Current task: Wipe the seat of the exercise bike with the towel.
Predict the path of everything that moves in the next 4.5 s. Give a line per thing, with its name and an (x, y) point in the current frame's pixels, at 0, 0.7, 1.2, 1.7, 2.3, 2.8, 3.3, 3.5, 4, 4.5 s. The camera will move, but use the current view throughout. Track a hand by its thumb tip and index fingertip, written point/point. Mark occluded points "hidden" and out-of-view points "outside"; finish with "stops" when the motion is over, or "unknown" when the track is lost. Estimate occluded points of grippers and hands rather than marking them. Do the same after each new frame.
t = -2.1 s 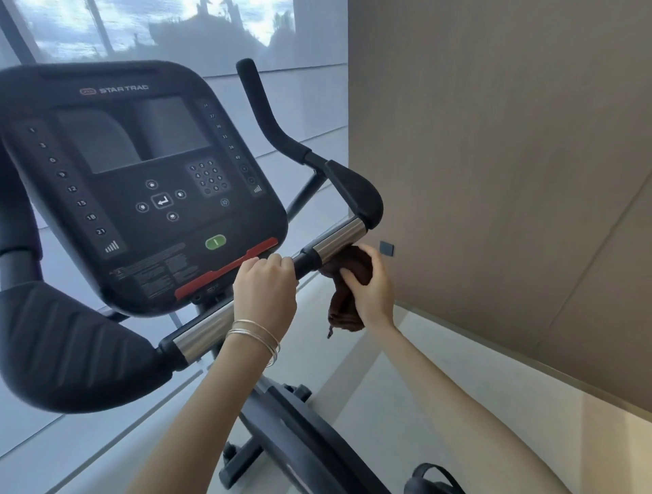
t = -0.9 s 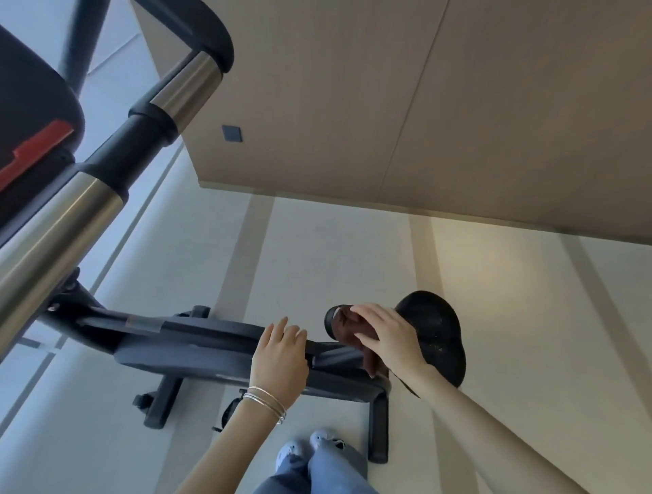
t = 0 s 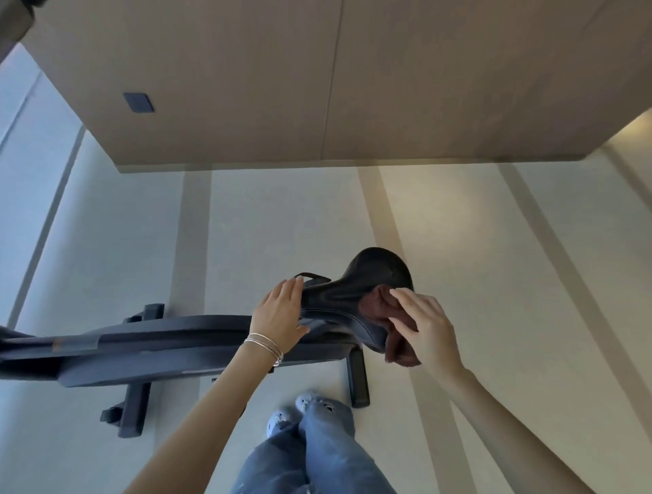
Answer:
brown towel: (387, 321) (388, 321) (385, 316) (383, 312) (371, 273) (372, 265) (361, 264) (377, 286) (370, 260) (373, 304)
left hand: (312, 318)/(301, 271) (328, 319)/(319, 285) (327, 315)/(318, 282) (345, 313)/(322, 280) (346, 312)/(323, 277) (346, 311)/(322, 276) (347, 311)/(322, 276) (345, 313)/(322, 278) (346, 315)/(321, 278) (301, 333)/(270, 304)
right hand: (394, 318)/(394, 291) (391, 317)/(396, 296) (385, 308)/(394, 287) (386, 305)/(394, 282) (364, 265)/(365, 244) (364, 255)/(366, 237) (348, 254)/(347, 234) (375, 276)/(374, 258) (355, 250)/(349, 233) (355, 294)/(350, 278)

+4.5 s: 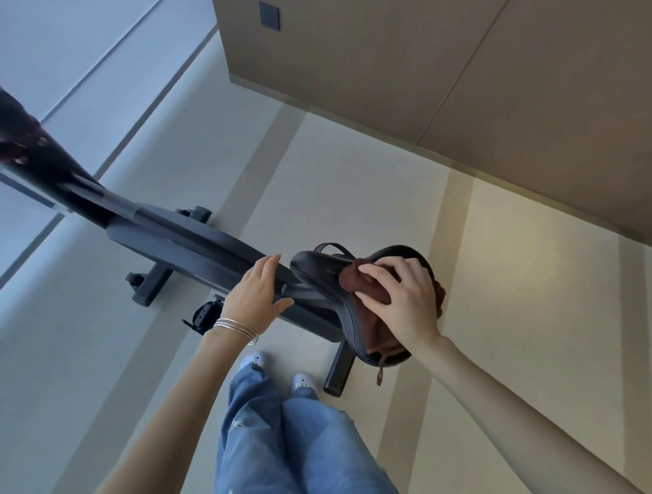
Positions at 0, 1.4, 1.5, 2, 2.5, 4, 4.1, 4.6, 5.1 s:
brown towel: (375, 306) (408, 325) (397, 338) (421, 296) (400, 357) (320, 319) (329, 310) (358, 331) outside
left hand: (292, 295)/(277, 251) (348, 292)/(341, 250) (347, 293)/(340, 252) (346, 295)/(338, 255) (347, 294)/(336, 256) (280, 300)/(288, 255) (287, 298)/(297, 252) (313, 303)/(336, 261) (419, 404)/(469, 380)
right hand: (362, 285)/(366, 267) (411, 313)/(425, 292) (399, 328)/(413, 307) (427, 273)/(441, 254) (403, 347)/(417, 327) (321, 302)/(320, 284) (335, 295)/(343, 272) (360, 348)/(380, 312) outside

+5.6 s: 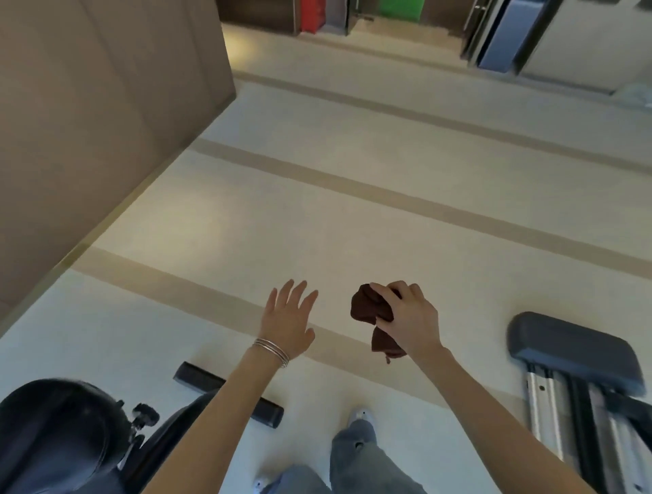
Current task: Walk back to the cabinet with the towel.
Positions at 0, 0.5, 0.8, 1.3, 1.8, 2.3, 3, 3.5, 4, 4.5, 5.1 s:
brown towel: (377, 319) (462, 297) (477, 281) (487, 212) (500, 199) (556, 147) (574, 95) (580, 84) (617, 62) (622, 53) (621, 37)
left hand: (312, 323)/(314, 284) (411, 287)/(420, 256) (428, 267)/(435, 242) (442, 192)/(455, 167) (459, 186)/(466, 168) (519, 140)/(525, 124) (541, 89)/(550, 76) (547, 78)/(555, 66) (589, 59)/(595, 47) (595, 49)/(601, 38) (599, 31)/(605, 22)
right hand: (379, 321)/(373, 290) (464, 300)/(455, 274) (479, 277)/(477, 254) (490, 207)/(493, 188) (501, 193)/(503, 179) (559, 143)/(562, 128) (576, 92)/(582, 80) (581, 80)/(585, 70) (617, 58)/(620, 48) (624, 50)/(626, 41) (623, 34)/(625, 27)

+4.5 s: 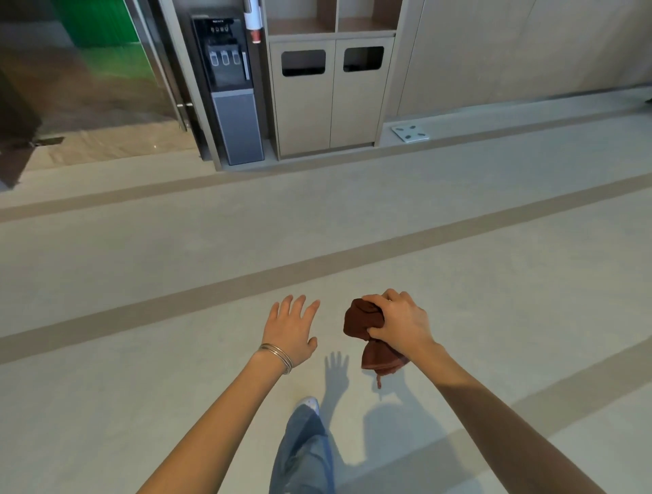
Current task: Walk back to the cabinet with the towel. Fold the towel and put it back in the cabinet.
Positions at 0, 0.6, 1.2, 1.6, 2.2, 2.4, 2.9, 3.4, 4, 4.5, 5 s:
brown towel: (371, 335) (351, 237) (375, 163) (369, 143) (348, 106) (349, 103) (360, 76) (351, 68) (332, 45) (325, 37) (316, 27)
left hand: (316, 333)/(316, 295) (311, 229)/(313, 205) (339, 162)/(338, 144) (339, 144)/(337, 129) (325, 104)/(327, 91) (325, 102)/(327, 91) (341, 76)/(340, 65) (335, 69)/(334, 60) (317, 50)/(317, 41) (311, 42)/(309, 33) (304, 32)/(301, 24)
right hand: (369, 327)/(362, 295) (351, 230)/(347, 211) (373, 158)/(368, 145) (368, 138)/(363, 127) (348, 102)/(346, 92) (348, 99)/(346, 91) (359, 73)/(357, 65) (350, 64)/(347, 58) (331, 43)/(328, 36) (324, 35)/(321, 29) (314, 24)/(312, 18)

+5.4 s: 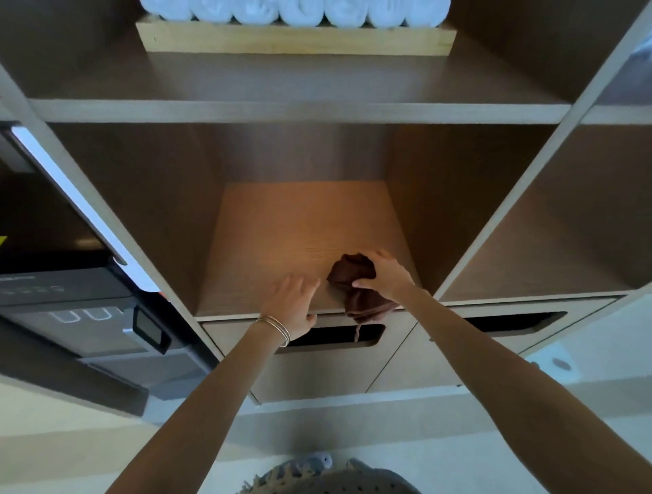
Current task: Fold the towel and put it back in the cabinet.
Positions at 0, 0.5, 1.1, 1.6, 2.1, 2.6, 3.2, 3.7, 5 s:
brown towel: (358, 285) (365, 287) (353, 296) (330, 279) (328, 280) (328, 277) (332, 273) (335, 276) (357, 242)
left hand: (316, 310)/(317, 275) (334, 273)/(338, 250) (341, 259)/(342, 250) (308, 241)/(307, 239) (297, 251)/(297, 254) (309, 300)/(307, 280) (299, 298)/(313, 283) (318, 279)/(321, 257) (351, 283)/(348, 249)
right hand: (354, 284)/(359, 253) (376, 273)/(379, 261) (359, 283)/(360, 263) (350, 263)/(346, 259) (352, 259)/(348, 252) (348, 280)/(346, 270) (375, 286)/(364, 283) (352, 284)/(350, 272) (371, 265)/(374, 253)

